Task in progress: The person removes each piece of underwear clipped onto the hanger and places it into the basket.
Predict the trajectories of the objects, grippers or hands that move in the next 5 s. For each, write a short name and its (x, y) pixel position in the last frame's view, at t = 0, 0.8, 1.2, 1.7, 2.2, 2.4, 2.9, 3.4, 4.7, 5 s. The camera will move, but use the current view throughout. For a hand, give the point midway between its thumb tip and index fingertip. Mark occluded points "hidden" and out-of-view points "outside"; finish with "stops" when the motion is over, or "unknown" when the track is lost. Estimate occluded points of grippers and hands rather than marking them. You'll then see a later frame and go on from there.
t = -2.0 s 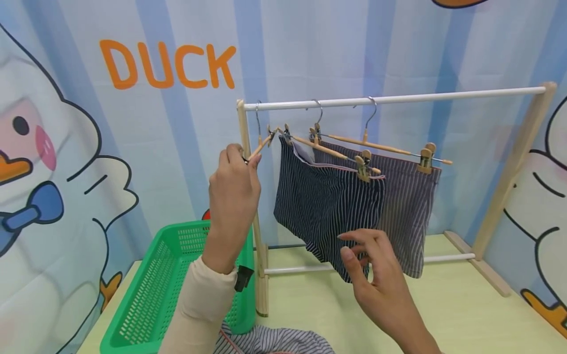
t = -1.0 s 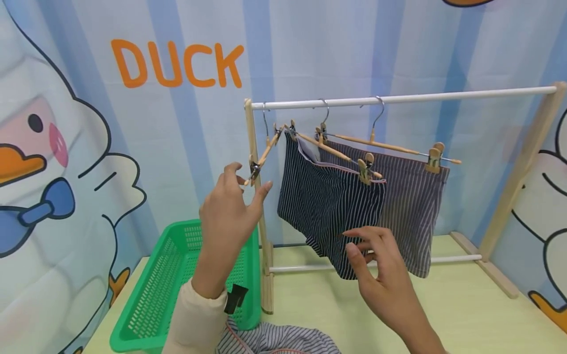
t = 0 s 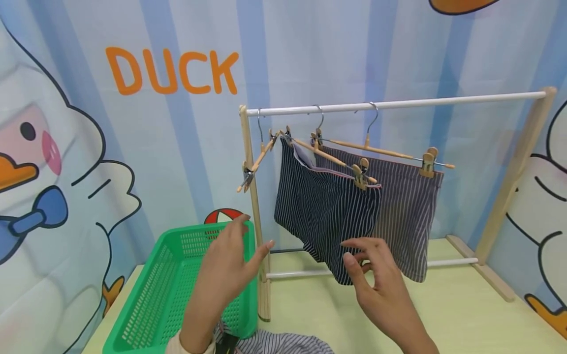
light grey striped underwear with orange trim: (282, 343) (282, 343) (282, 343) (282, 343) (282, 343) (282, 343) (282, 343) (282, 343) (269, 342) (273, 337)
left hand: (261, 225) (269, 246) (273, 257) (255, 268) (255, 284) (249, 282) (241, 294) (245, 298) (259, 293) (265, 285)
right hand: (338, 244) (331, 247) (331, 249) (333, 246) (331, 248) (330, 248) (329, 249) (325, 252) (304, 270) (299, 274)

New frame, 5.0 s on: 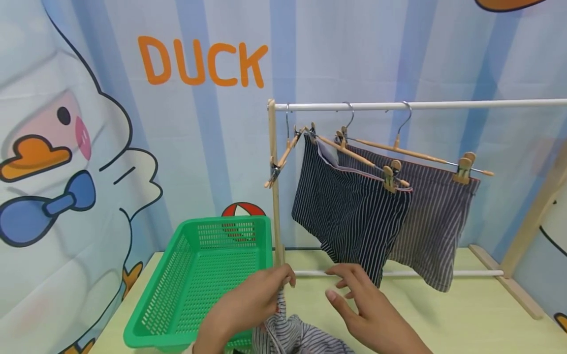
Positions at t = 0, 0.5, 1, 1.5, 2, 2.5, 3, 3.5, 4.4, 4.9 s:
light grey striped underwear with orange trim: (291, 335) (297, 324) (299, 316) (296, 315) (296, 313) (307, 311) (317, 304) (322, 301) (320, 298) (313, 295)
left hand: (283, 282) (293, 264) (294, 257) (292, 253) (289, 250) (298, 260) (310, 270) (314, 273) (311, 282) (298, 273)
right hand: (319, 274) (309, 284) (298, 297) (295, 313) (302, 316) (311, 296) (322, 277) (327, 267) stops

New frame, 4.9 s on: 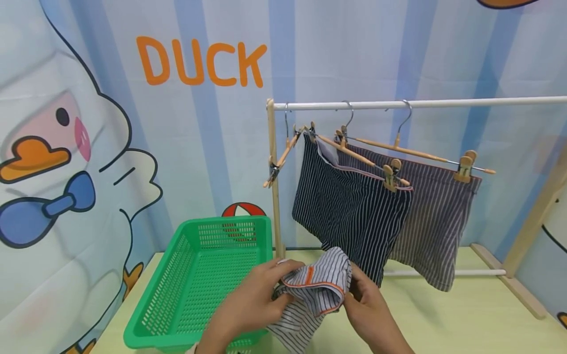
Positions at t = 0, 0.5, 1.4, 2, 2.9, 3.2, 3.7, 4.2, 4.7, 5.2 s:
light grey striped underwear with orange trim: (313, 295) (298, 286) (258, 264) (239, 256) (234, 256) (232, 263) (223, 266) (226, 287) (227, 294) (226, 314)
left hand: (298, 273) (282, 262) (248, 244) (226, 238) (219, 241) (219, 244) (215, 252) (210, 267) (215, 272) (226, 270)
right hand: (327, 263) (324, 267) (324, 266) (325, 265) (337, 256) (345, 252) (351, 250) stops

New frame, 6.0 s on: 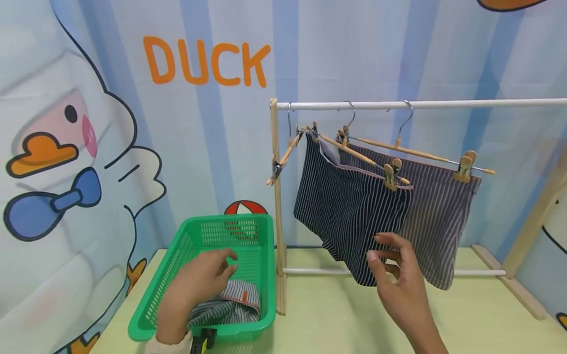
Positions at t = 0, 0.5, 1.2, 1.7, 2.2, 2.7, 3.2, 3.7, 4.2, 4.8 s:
dark navy pinstriped underwear: (351, 210) (351, 210) (351, 210) (351, 210) (351, 210) (347, 212) (341, 215) (341, 219) stops
left hand: (242, 261) (249, 257) (260, 258) (265, 257) (271, 260) (274, 262) (276, 263) (282, 264) (290, 257) (296, 262)
right hand: (366, 239) (373, 229) (392, 213) (399, 196) (395, 185) (389, 174) (363, 169) (347, 173) (344, 168) (339, 171)

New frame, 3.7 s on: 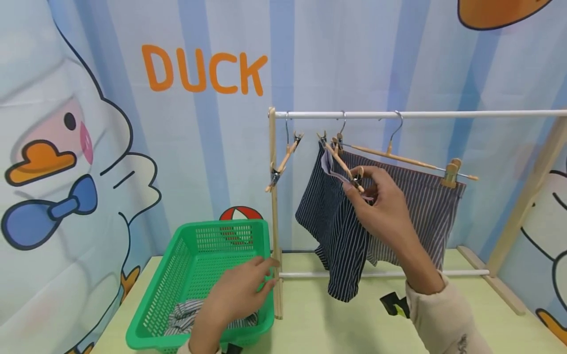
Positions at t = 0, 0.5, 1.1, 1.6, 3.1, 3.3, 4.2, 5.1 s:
dark navy pinstriped underwear: (337, 222) (339, 224) (336, 225) (339, 220) (348, 219) (349, 221) (354, 233) (356, 247)
wooden clip hanger: (339, 160) (339, 160) (338, 160) (341, 158) (351, 156) (352, 157) (354, 170) (351, 181)
left hand: (280, 267) (288, 261) (294, 265) (295, 263) (295, 256) (295, 252) stops
right hand: (342, 179) (340, 174) (334, 177) (337, 176) (351, 182) (353, 185) (356, 197) (359, 208)

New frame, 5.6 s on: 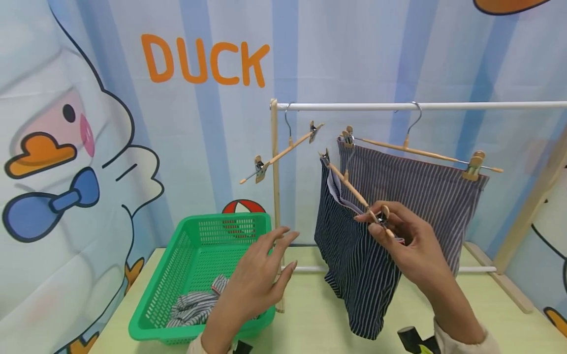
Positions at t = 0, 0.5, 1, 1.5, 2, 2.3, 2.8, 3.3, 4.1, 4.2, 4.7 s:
dark navy pinstriped underwear: (356, 256) (351, 261) (350, 272) (348, 277) (347, 285) (350, 288) (350, 295) (353, 302) (348, 307) (348, 307) (350, 303)
wooden clip hanger: (349, 186) (343, 193) (339, 208) (339, 217) (337, 226) (339, 230) (336, 238) (334, 249) (333, 255) (334, 255) (338, 249)
left hand: (296, 243) (295, 242) (294, 241) (292, 240) (285, 235) (282, 232) (278, 230) (271, 226) (267, 226) (267, 226) (270, 231)
right hand: (361, 216) (362, 223) (366, 235) (369, 244) (372, 251) (377, 254) (382, 260) (384, 267) (395, 269) (396, 268) (402, 245)

